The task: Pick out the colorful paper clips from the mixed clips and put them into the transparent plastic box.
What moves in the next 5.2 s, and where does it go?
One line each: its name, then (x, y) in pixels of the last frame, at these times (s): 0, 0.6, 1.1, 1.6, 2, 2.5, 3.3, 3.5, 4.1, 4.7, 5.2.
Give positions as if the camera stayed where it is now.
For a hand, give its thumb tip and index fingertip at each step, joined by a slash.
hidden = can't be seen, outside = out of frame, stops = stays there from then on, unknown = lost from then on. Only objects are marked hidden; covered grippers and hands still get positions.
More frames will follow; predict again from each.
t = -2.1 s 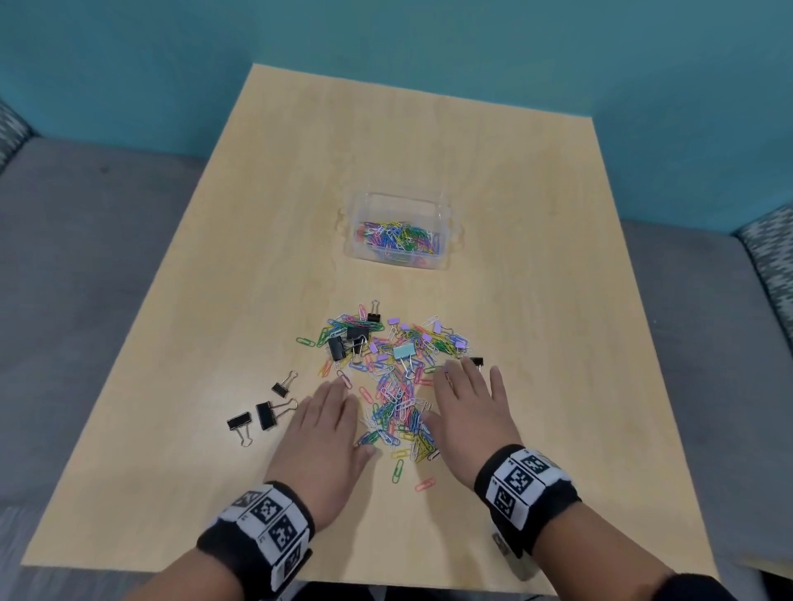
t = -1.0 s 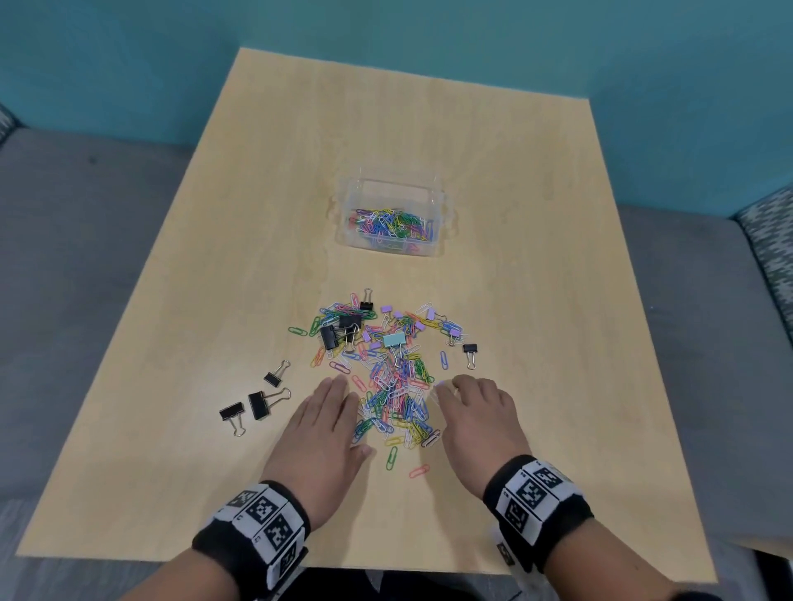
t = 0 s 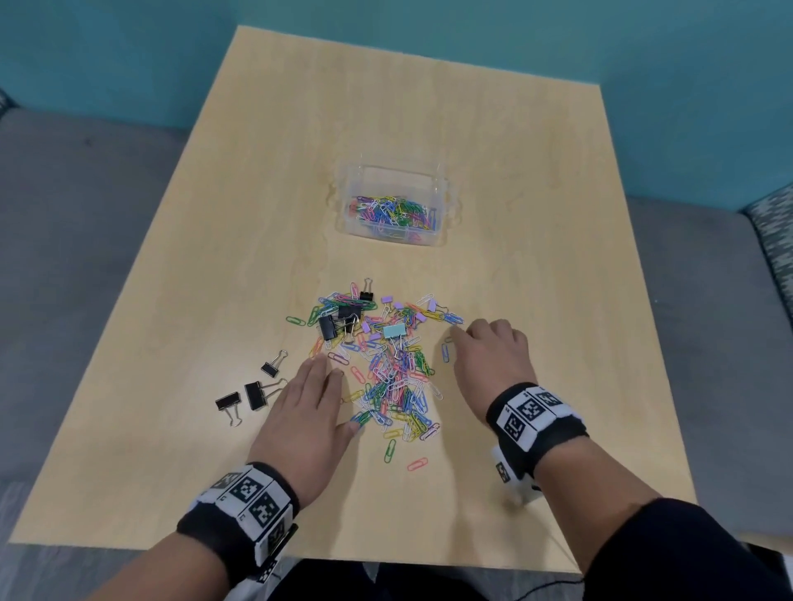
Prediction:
small purple binder clip: (460, 326) (465, 331) (474, 324) (456, 342) stops
small purple binder clip: hidden hidden hidden hidden hidden hidden hidden (397, 369) (397, 369) (402, 365) (417, 350)
left hand: (355, 420)/(336, 382) (355, 421)/(335, 383) (355, 422)/(335, 382) (353, 423)/(335, 382) (352, 423)/(336, 382) (351, 422)/(335, 380) (351, 423)/(334, 382) (351, 423)/(335, 383) (368, 416)/(354, 373) (374, 446)/(369, 400) (370, 459)/(364, 415)
right hand: (475, 360)/(460, 342) (484, 378)/(469, 345) (477, 385)/(454, 357) (474, 376)/(458, 342) (469, 380)/(449, 348) (453, 345)/(460, 308) (412, 368)/(425, 339) (409, 405)/(413, 377) (419, 412)/(415, 388) (425, 397)/(418, 361) (434, 383)/(418, 342)

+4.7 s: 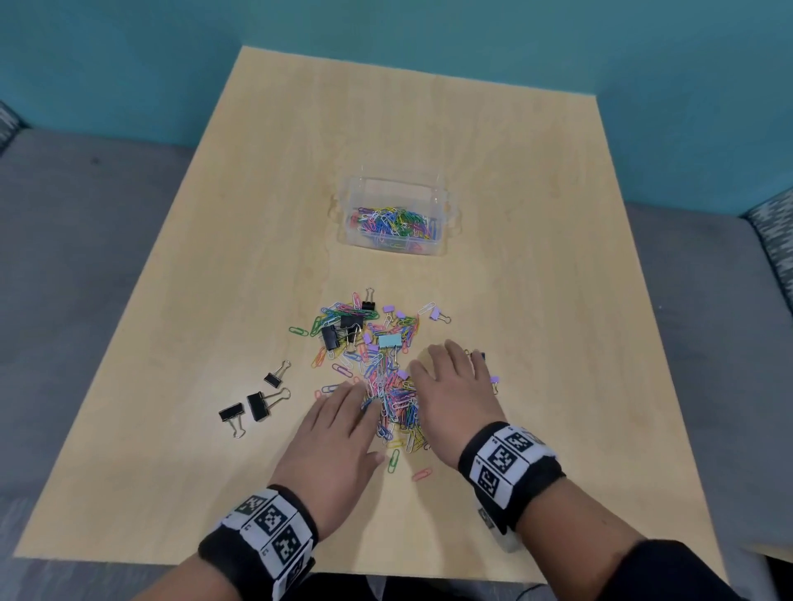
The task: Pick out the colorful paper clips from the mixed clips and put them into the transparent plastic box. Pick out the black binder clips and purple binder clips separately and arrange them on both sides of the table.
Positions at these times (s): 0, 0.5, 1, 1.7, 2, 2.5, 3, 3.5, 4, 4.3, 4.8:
teal binder clip: (389, 342) (389, 342) (389, 342) (389, 342) (389, 342) (389, 342) (388, 351) (418, 359) (448, 367) (465, 371) (465, 371)
large black binder clip: (331, 337) (331, 337) (331, 337) (331, 337) (331, 337) (331, 337) (331, 337) (331, 337) (331, 337) (331, 337) (361, 347)
small purple binder clip: (404, 374) (419, 359) (434, 344) stops
pile of colorful paper clips: (396, 403) (398, 402) (400, 404) (390, 401) (380, 404) (376, 409) (382, 427) stops
left hand: (376, 457)/(371, 411) (372, 471)/(366, 425) (367, 448)/(363, 404) (371, 426)/(357, 386) (369, 422)/(354, 386) (365, 417)/(375, 386) (359, 430)/(368, 398) (350, 443)/(359, 408) (296, 366)/(298, 334) (301, 351)/(314, 302) (356, 347)/(356, 292)
right hand: (427, 407)/(420, 370) (436, 393)/(420, 351) (446, 416)/(429, 378) (411, 443)/(419, 402) (388, 445)/(398, 397) (391, 426)/(380, 388) (416, 396)/(398, 359) (391, 363)/(385, 338) (466, 395)/(460, 374) (438, 431)/(431, 409) (442, 443)/(435, 420)

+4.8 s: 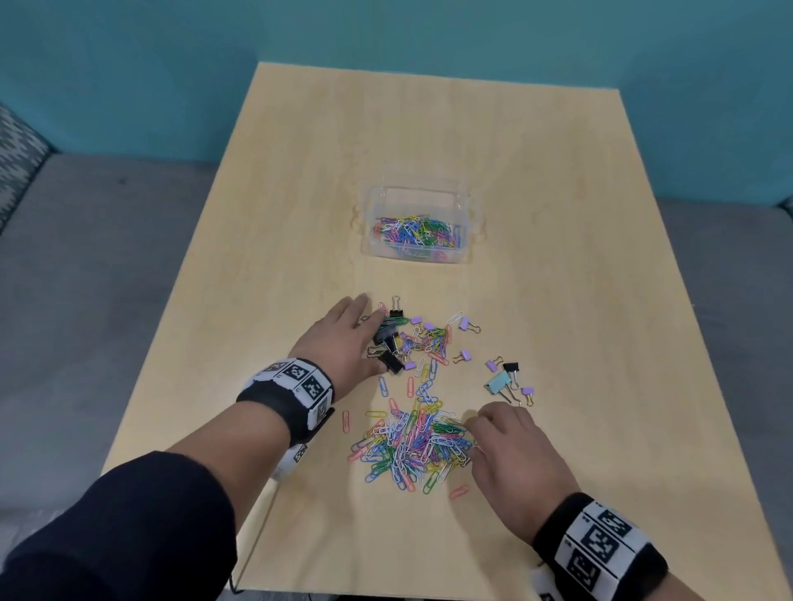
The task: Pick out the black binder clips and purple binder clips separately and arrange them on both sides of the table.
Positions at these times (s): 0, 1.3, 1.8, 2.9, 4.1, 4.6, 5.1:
large black binder clip: (385, 333) (405, 341) stops
left hand: (385, 361)/(382, 304) (357, 336)/(389, 314) (344, 342)/(381, 316) (348, 366)/(372, 334) (379, 404)/(348, 367) (383, 387)/(370, 359) (383, 400)/(371, 369)
right hand: (479, 460)/(470, 436) (493, 476)/(481, 454) (494, 475)/(483, 455) (496, 487)/(484, 468) (489, 502)/(477, 477) (492, 500)/(481, 476) (496, 499)/(484, 479)

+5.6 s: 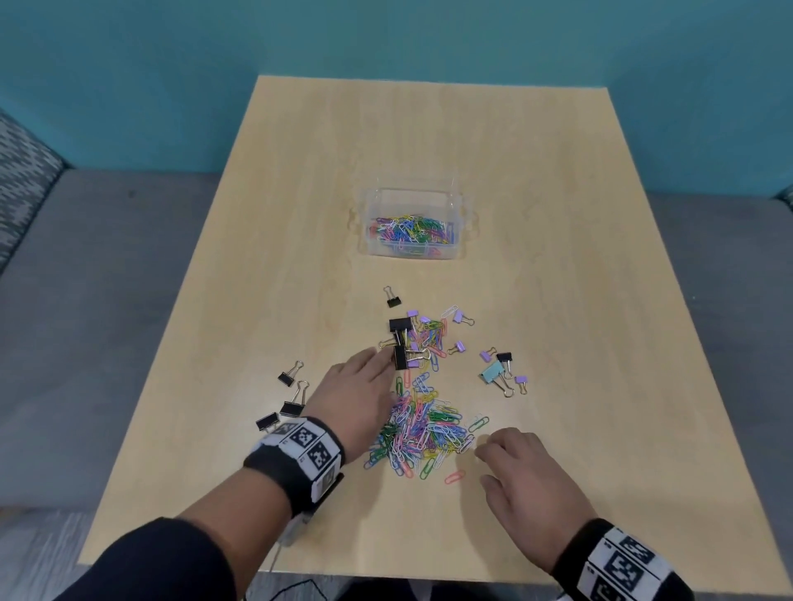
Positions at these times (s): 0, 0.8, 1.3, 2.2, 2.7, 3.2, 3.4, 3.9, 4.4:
large black binder clip: (400, 357) (405, 378) (406, 379) hidden hidden hidden hidden (358, 373) hidden
large black binder clip: (400, 326) (392, 349) (377, 351) (340, 336) stops
left hand: (393, 393)/(390, 370) (371, 374)/(372, 369) (352, 360)/(353, 369) (412, 372)/(407, 354) (364, 387)/(375, 363) (377, 401)/(386, 378) (380, 392)/(401, 370) (374, 421)/(388, 406) (374, 376)/(383, 336)
right hand: (492, 486)/(482, 473) (499, 496)/(487, 481) (498, 494)/(488, 479) (491, 485)/(480, 471) (465, 461)/(451, 427) (438, 403)/(423, 369) (444, 412)/(422, 379) (443, 446)/(420, 413) (455, 433)/(436, 408)

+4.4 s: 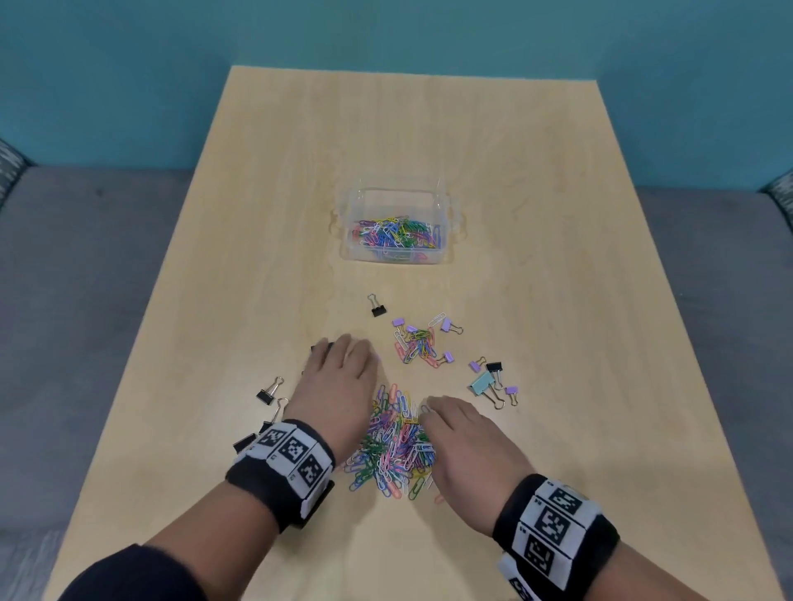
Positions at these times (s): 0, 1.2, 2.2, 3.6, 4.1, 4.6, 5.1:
pile of colorful paper clips: (394, 446) (394, 446) (397, 451) (428, 458) (407, 450) (405, 434) (402, 439)
left hand: (358, 392)/(368, 348) (366, 370)/(380, 353) (368, 384)/(387, 357) (415, 419)/(394, 375) (393, 499)/(379, 423) (372, 459)/(384, 447) (383, 423)/(390, 422)
right hand: (443, 454)/(423, 425) (436, 404)/(415, 371) (424, 410)/(407, 368) (458, 497)/(451, 450) (422, 488)/(427, 416) (441, 462)/(424, 438) (439, 419)/(426, 416)

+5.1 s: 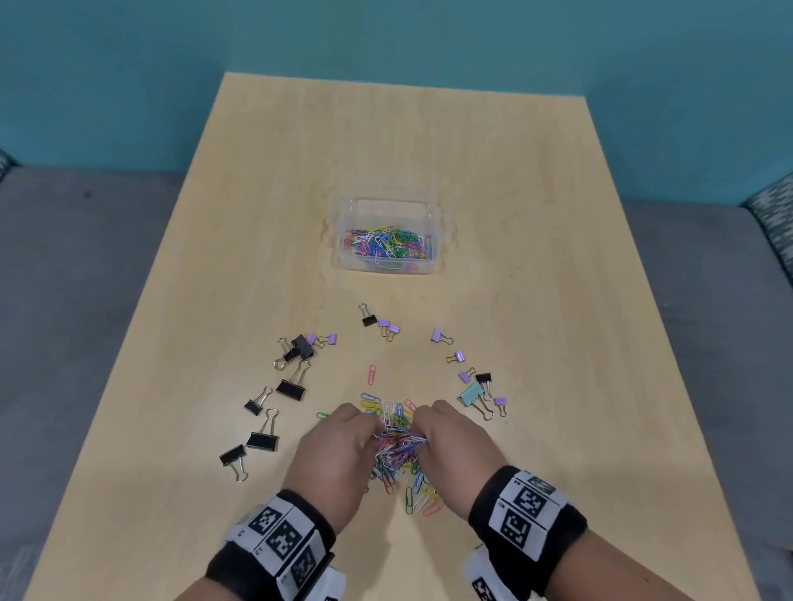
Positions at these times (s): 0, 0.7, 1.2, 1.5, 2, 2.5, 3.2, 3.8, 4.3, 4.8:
pile of colorful paper clips: (399, 461) (399, 461) (399, 461) (385, 458) (405, 460) (396, 442) (397, 451) stops
handful of colorful paper clips: (395, 441) (391, 238) hidden hidden hidden hidden hidden hidden hidden hidden
handful of colorful paper clips: hidden hidden hidden hidden hidden (387, 444) (365, 439) (360, 278) hidden hidden
handful of colorful paper clips: hidden hidden hidden hidden hidden (405, 442) (428, 435) (424, 285) hidden hidden
left hand: (372, 443)/(379, 441) (379, 225)/(376, 216) (350, 417)/(354, 391) (363, 472)/(350, 444) (361, 534)/(359, 448) (376, 452)/(391, 422) (370, 441)/(380, 431) (357, 282)/(357, 276) (350, 280)/(355, 264) (359, 420)/(391, 372)
right hand: (429, 438)/(416, 435) (414, 241)/(416, 232) (410, 420)/(387, 391) (397, 435)/(372, 386) (442, 529)/(448, 447) (410, 450)/(404, 428) (426, 439)/(429, 442) (419, 291)/(425, 281) (441, 283)/(437, 267) (420, 421)/(402, 366)

